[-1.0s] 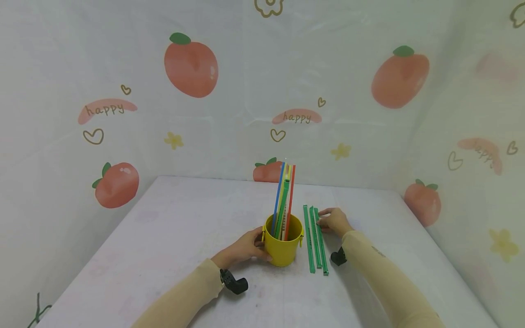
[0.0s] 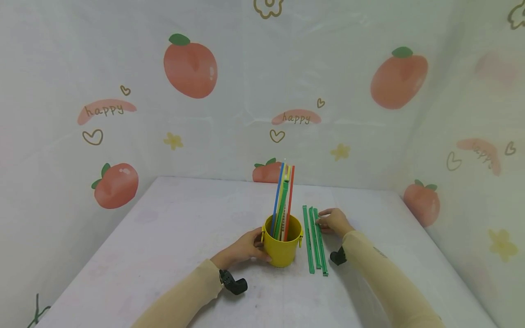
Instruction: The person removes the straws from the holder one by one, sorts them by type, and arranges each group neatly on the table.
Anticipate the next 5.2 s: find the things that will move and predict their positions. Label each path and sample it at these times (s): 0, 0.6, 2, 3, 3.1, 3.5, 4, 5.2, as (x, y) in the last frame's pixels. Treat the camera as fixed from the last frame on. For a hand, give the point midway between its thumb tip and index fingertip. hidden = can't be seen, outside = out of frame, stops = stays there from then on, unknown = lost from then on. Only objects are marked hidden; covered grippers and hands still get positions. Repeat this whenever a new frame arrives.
right hand: (318, 220) (315, 201) (290, 193) (281, 201) stops

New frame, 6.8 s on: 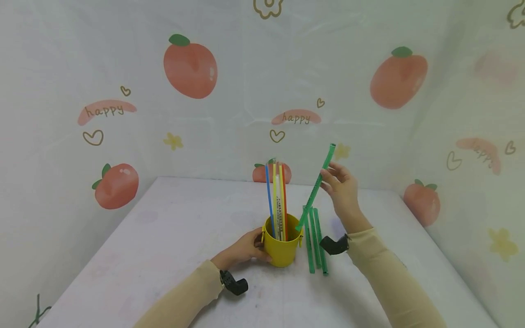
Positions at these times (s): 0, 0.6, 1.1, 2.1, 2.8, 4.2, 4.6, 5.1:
green wrapped straw: (316, 188) (333, 188) (338, 203) (333, 232) (327, 239) stops
right hand: (322, 168) (338, 170) (341, 183) (331, 213) (325, 222) stops

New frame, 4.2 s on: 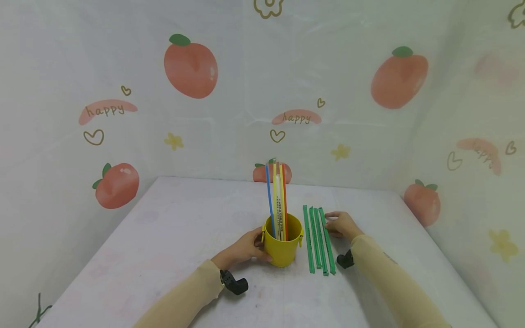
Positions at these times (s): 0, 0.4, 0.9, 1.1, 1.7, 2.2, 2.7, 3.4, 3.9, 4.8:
right hand: (325, 223) (326, 224) (326, 223) (326, 223) (325, 213) (317, 195) (305, 187) (292, 188) (289, 189) (283, 192)

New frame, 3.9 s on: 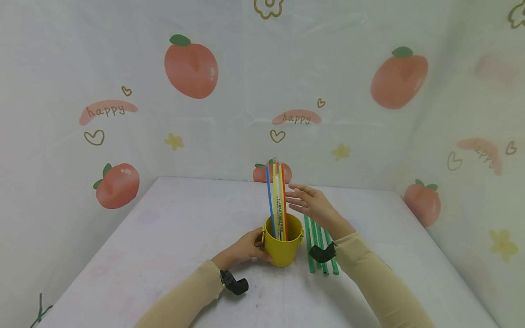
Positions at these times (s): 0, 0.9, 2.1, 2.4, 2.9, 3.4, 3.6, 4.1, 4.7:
right hand: (289, 189) (283, 193) (282, 192) (277, 194) (275, 198) (274, 201) (274, 202) (278, 200) (283, 191)

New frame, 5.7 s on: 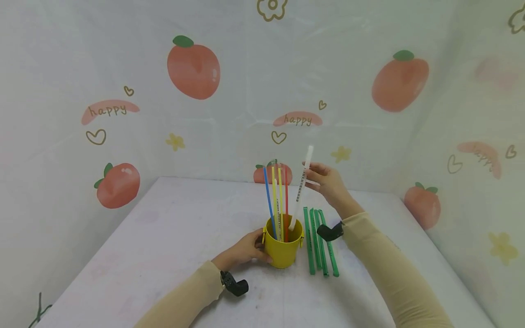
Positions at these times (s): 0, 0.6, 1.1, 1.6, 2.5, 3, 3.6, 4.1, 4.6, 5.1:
white paper-wrapped straw: (301, 188) (324, 189) (335, 200) (340, 214) (339, 232) (337, 236) (335, 240) stops
right hand: (302, 168) (325, 167) (338, 176) (340, 192) (338, 210) (335, 216) (332, 221) stops

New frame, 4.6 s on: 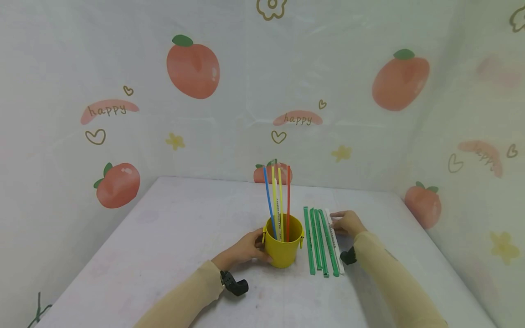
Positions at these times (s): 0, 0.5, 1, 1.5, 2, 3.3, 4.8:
right hand: (331, 223) (331, 223) (331, 223) (332, 223) (328, 210) (295, 183) (284, 189)

